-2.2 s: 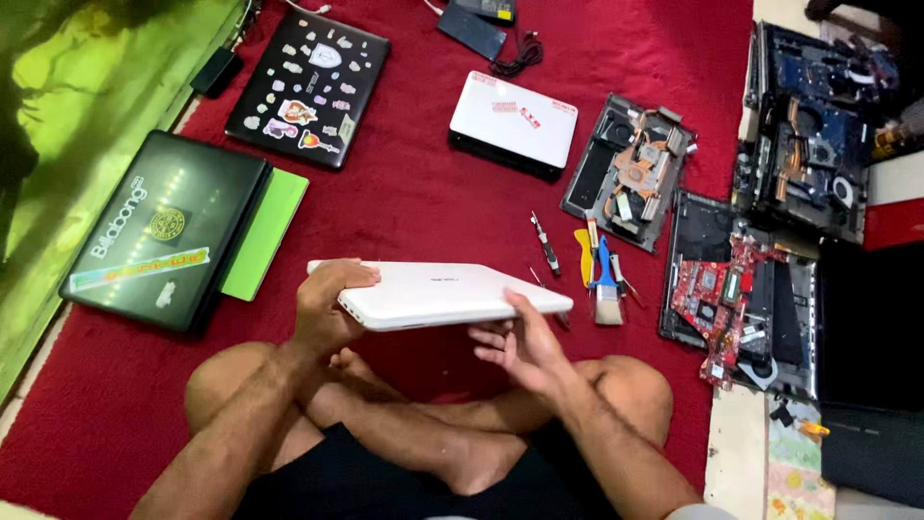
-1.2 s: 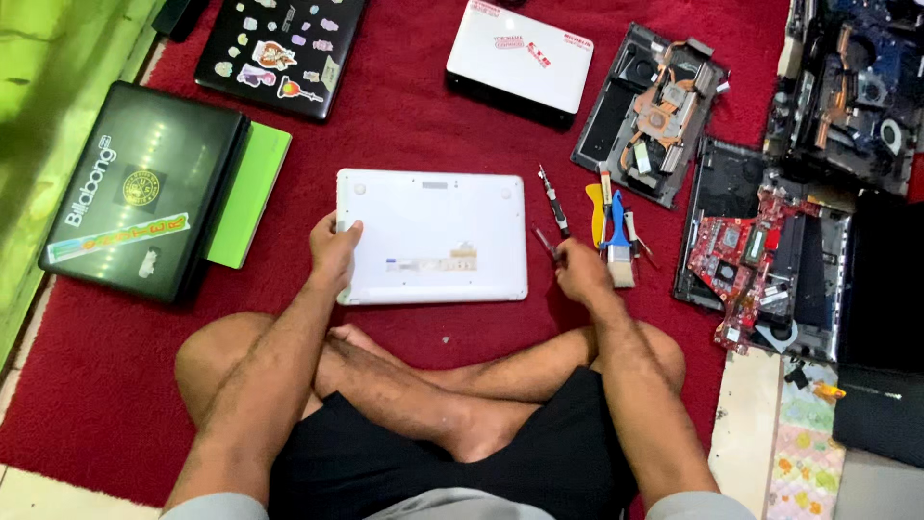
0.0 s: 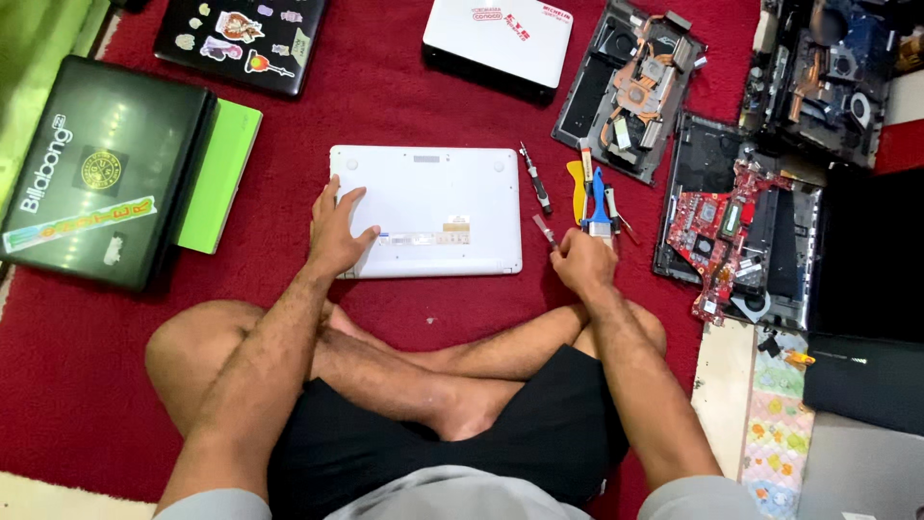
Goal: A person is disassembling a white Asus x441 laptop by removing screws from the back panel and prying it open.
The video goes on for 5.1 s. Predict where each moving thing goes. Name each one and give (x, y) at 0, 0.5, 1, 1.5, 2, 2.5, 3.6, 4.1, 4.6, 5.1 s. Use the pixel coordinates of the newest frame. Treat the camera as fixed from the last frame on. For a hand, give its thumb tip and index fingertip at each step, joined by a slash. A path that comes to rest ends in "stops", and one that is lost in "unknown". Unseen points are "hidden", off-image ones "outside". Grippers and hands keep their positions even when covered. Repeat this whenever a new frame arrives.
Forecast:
black and silver precision screwdriver: (536, 179) (533, 162) (553, 254) (538, 266) (534, 262) (530, 266) (528, 261) (532, 262) (537, 255) (496, 245)
left hand: (377, 231)/(363, 192) (377, 223)/(363, 185) (380, 225)/(366, 188) (380, 236)/(365, 196) (457, 246)/(459, 231) (514, 275)/(512, 266) (515, 271)/(516, 265) (515, 270)/(517, 264) (517, 270)/(517, 266) (480, 304)/(471, 292)
right hand: (553, 250)/(559, 251) (530, 178)/(537, 164) (558, 256)/(555, 246) (540, 266)/(544, 264) (529, 266)/(536, 259) (534, 258)/(541, 259) (534, 261)/(535, 258) (535, 270)/(530, 254) (548, 263)/(543, 257) (501, 242)/(500, 237)

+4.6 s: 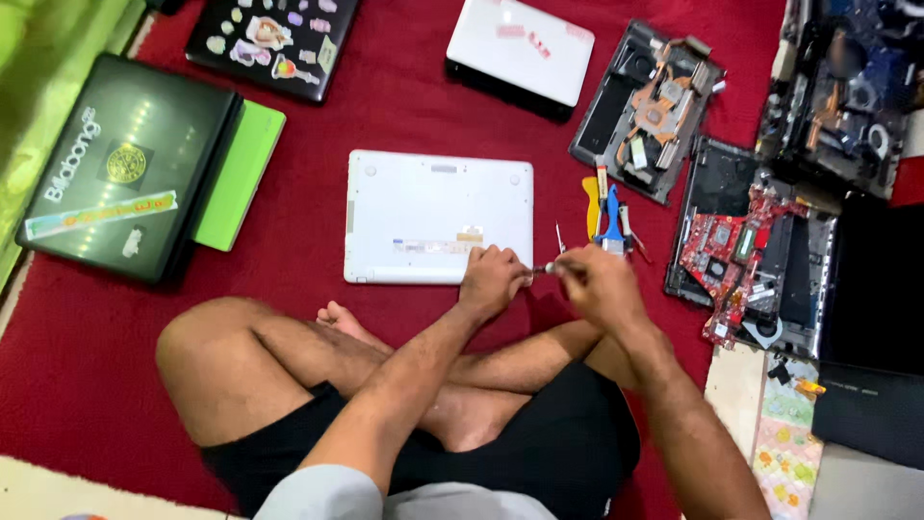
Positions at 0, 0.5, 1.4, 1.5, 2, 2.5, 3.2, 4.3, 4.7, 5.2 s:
black and silver precision screwdriver: (552, 269) (512, 257) (491, 261) (487, 261) (480, 259) (487, 257) (486, 258) (449, 235) (430, 255) (416, 260)
left hand: (528, 282)/(528, 278) (491, 314)/(482, 302) (306, 215)/(308, 217) (310, 215)/(309, 216) (299, 193)/(301, 197) (336, 200)/(335, 205) (363, 215)/(364, 213) (411, 247)/(418, 242) (316, 205)/(316, 213) (298, 221)/(299, 223)
right hand: (561, 277)/(557, 271) (515, 254)/(514, 249) (489, 260)/(505, 262) (490, 261)/(493, 261) (483, 259)/(475, 250) (497, 258)/(480, 256) (484, 268)/(484, 246) (457, 241)/(455, 228) (429, 251)/(433, 250) (413, 259)/(428, 259)

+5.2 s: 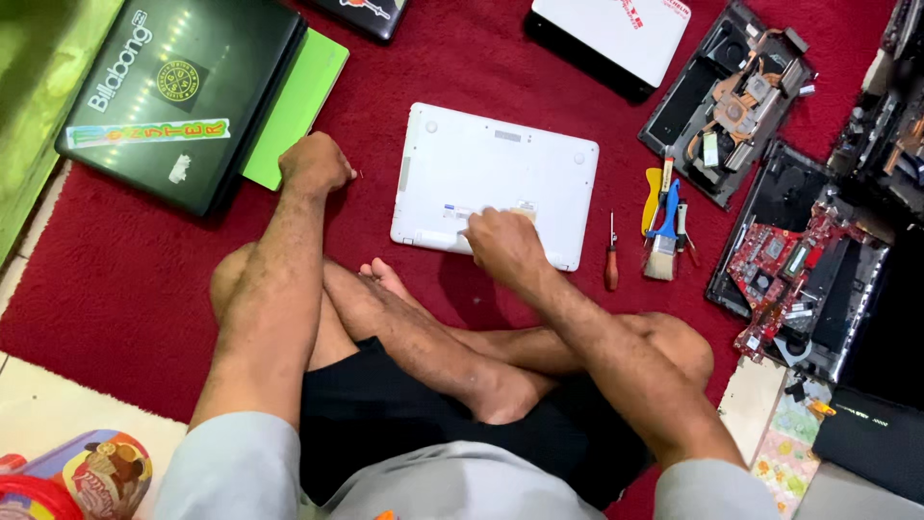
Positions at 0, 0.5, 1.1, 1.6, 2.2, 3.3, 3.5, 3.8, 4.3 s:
black and silver precision screwdriver: (471, 231) (461, 227) (461, 225) (461, 222) (456, 224) (531, 228) (532, 233) (535, 235) (506, 237)
left hand: (347, 170)/(347, 172) (347, 173)/(354, 166) (356, 167)/(363, 160) (439, 211)/(447, 208) (444, 233)/(448, 227) (460, 227)/(457, 226) stops
right hand: (467, 230)/(483, 232) (467, 228)/(469, 222) (466, 236)/(459, 223) (476, 220)/(458, 216) (470, 227)/(464, 222) (540, 231)/(541, 221) (539, 235)/(543, 226) (542, 237)/(548, 228) (509, 238)/(514, 229)

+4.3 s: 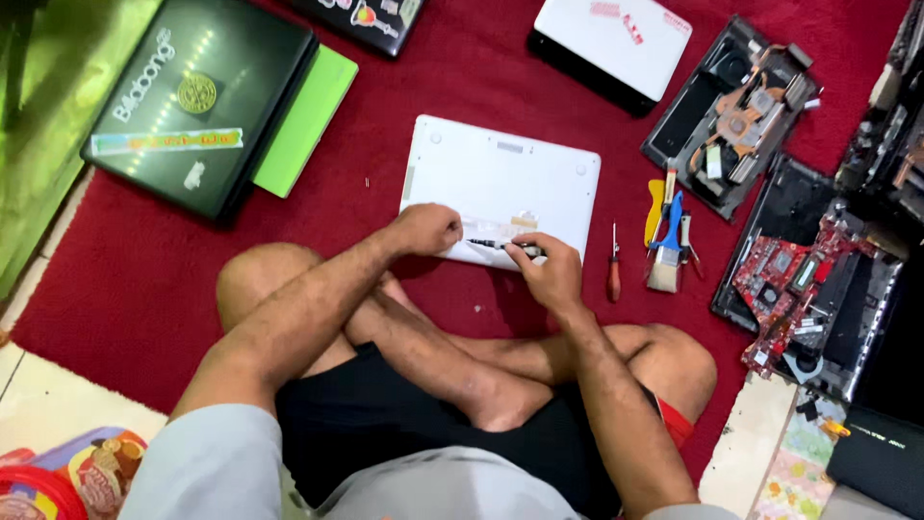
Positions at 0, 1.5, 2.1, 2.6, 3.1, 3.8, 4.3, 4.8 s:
black and silver precision screwdriver: (507, 247) (459, 238) (463, 236) (471, 235) (505, 232) (502, 225) (501, 229) (492, 221)
left hand: (456, 237)/(455, 237) (455, 246)/(456, 242) (455, 245)/(454, 241) (458, 243)/(456, 236) (466, 241)/(465, 232) (463, 208)/(474, 196) (360, 172)/(353, 182) (375, 173)/(358, 186)
right hand: (509, 247)/(515, 239) (482, 250)/(463, 231) (476, 247)/(473, 237) (477, 241)/(475, 231) (506, 232)/(506, 225) (523, 231)/(514, 228) (521, 234)/(514, 231) (514, 223)/(511, 223)

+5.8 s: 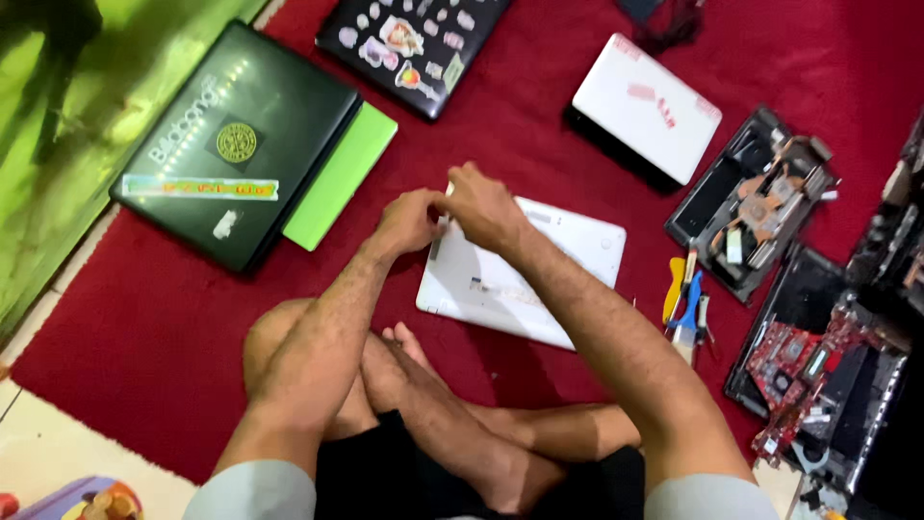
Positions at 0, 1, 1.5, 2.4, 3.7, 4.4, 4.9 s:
black and silver precision screwdriver: (443, 217) (447, 213) (449, 207) (449, 209) (474, 207) (517, 245) (507, 241)
left hand: (444, 222)/(452, 211) (455, 229)/(445, 205) (447, 226)/(448, 216) (445, 227)/(448, 219) (450, 225)/(445, 222) (410, 214)/(401, 224) (413, 204)/(413, 206)
right hand: (465, 211)/(463, 208) (451, 227)/(441, 190) (452, 212)/(456, 196) (450, 206)/(449, 194) (479, 211)/(477, 203) (537, 253)/(536, 251) (532, 248)/(530, 244)

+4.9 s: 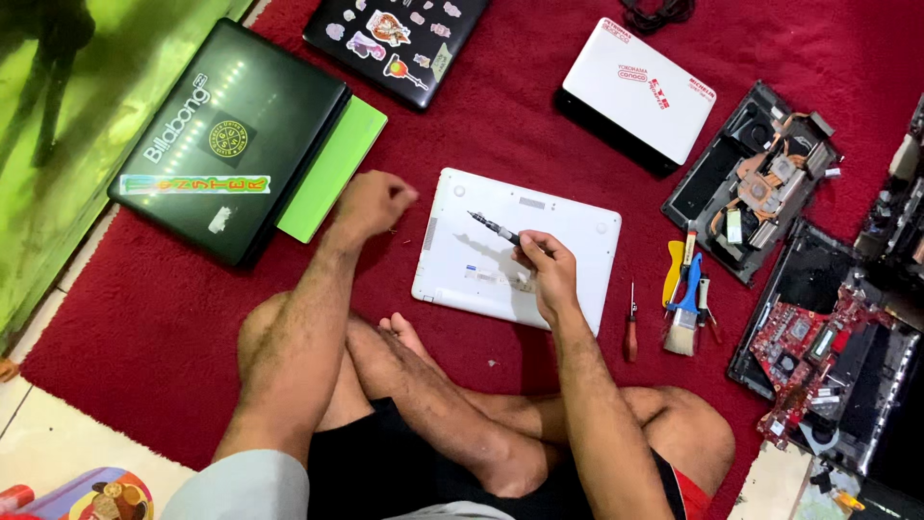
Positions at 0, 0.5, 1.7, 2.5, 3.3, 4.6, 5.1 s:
black and silver precision screwdriver: (500, 231) (491, 222) (483, 173) (458, 168) hidden (452, 166) (449, 165)
left hand: (404, 197)/(405, 199) (430, 184)/(435, 196) (431, 206)/(437, 192) (444, 208)/(448, 176) (443, 214)/(436, 176) stops
right hand: (524, 236)/(522, 233) (509, 227)/(507, 224) (487, 171)/(489, 165) (463, 168)/(463, 159) (454, 181)/(432, 141) (459, 167)/(448, 151) (452, 173)/(450, 142)

